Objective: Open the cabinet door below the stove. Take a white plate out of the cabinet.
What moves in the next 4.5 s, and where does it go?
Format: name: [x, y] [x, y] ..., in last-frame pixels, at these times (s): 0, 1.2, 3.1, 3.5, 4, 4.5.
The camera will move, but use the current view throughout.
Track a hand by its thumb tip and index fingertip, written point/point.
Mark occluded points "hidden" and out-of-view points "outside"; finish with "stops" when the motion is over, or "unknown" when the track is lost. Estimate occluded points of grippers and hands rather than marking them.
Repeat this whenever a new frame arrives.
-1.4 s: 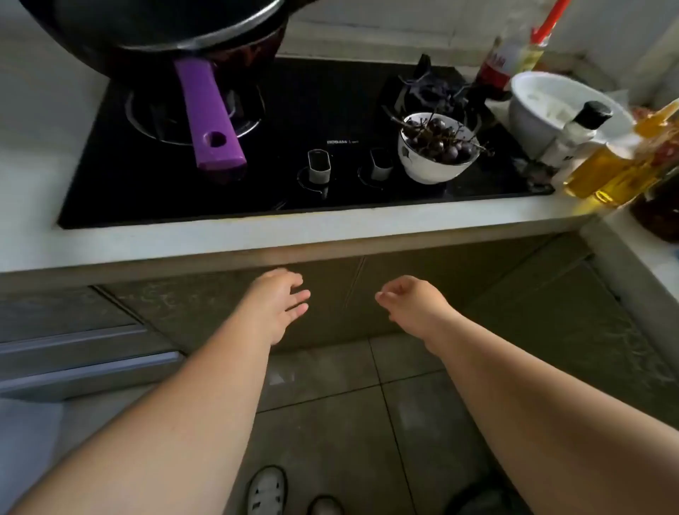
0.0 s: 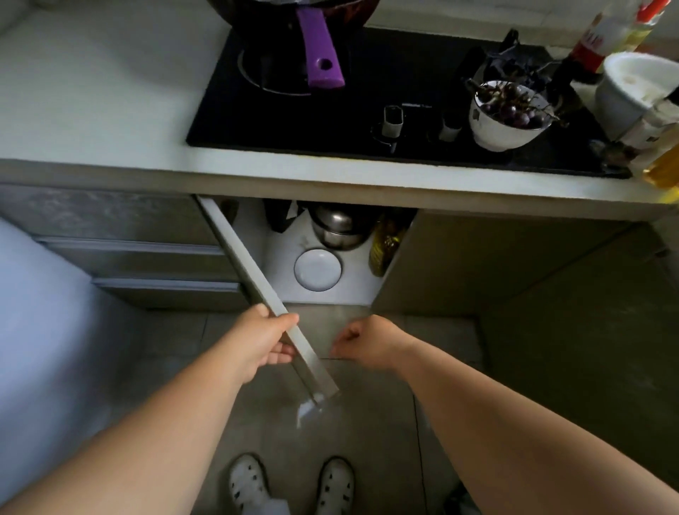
olive-green cabinet door: [271, 305] [148, 337] [214, 280] stops
white plate with dark rim: [317, 270] [317, 270] [319, 272] [310, 287] [284, 280] [246, 258]
left hand: [297, 315]/[292, 320] [170, 296]/[172, 270] [267, 308]/[270, 306] [276, 297]/[272, 297] [243, 297]/[250, 288] [188, 292]/[185, 283]
right hand: [332, 347]/[333, 346] [279, 314]/[284, 321] [327, 290]/[327, 289] [328, 302]/[326, 295] [324, 296]/[320, 288] [308, 264]/[297, 260]

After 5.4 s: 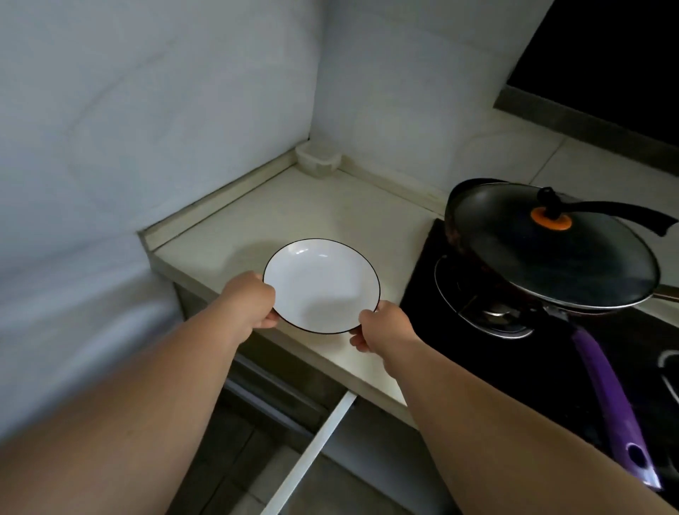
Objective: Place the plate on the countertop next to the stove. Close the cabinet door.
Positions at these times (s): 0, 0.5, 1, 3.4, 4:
olive-green cabinet door: [310, 457] [310, 457] [310, 457] [427, 493] [421, 481]
white plate with dark rim: [321, 286] [323, 265] stops
left hand: [267, 293]/[277, 286] [271, 268]/[285, 264] [274, 265]/[270, 255] outside outside/[471, 482]
right hand: [371, 319]/[361, 316] [358, 296]/[348, 296] [360, 294]/[373, 287] outside outside

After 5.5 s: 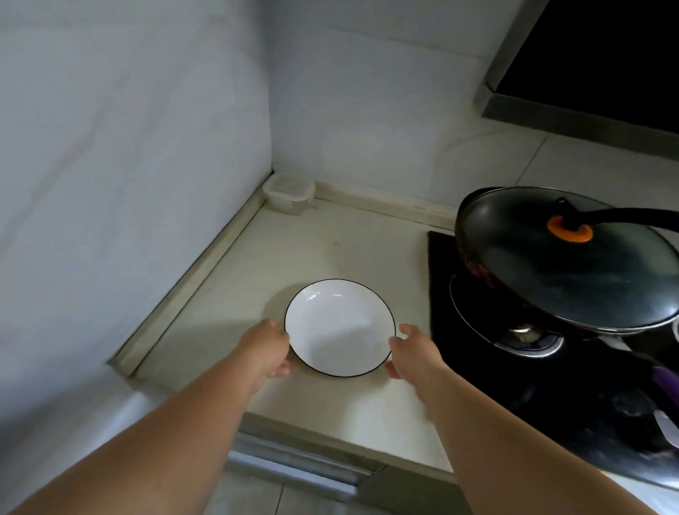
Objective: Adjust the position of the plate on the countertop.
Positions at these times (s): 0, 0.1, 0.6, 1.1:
white plate with dark rim: [339, 327] [339, 328] [339, 294] [332, 282]
left hand: [283, 334]/[290, 329] [287, 332]/[297, 323] [287, 294]/[300, 281] [281, 282]/[301, 270]
right hand: [393, 342]/[393, 328] [393, 335]/[384, 324] [390, 311]/[373, 302] [381, 301]/[366, 288]

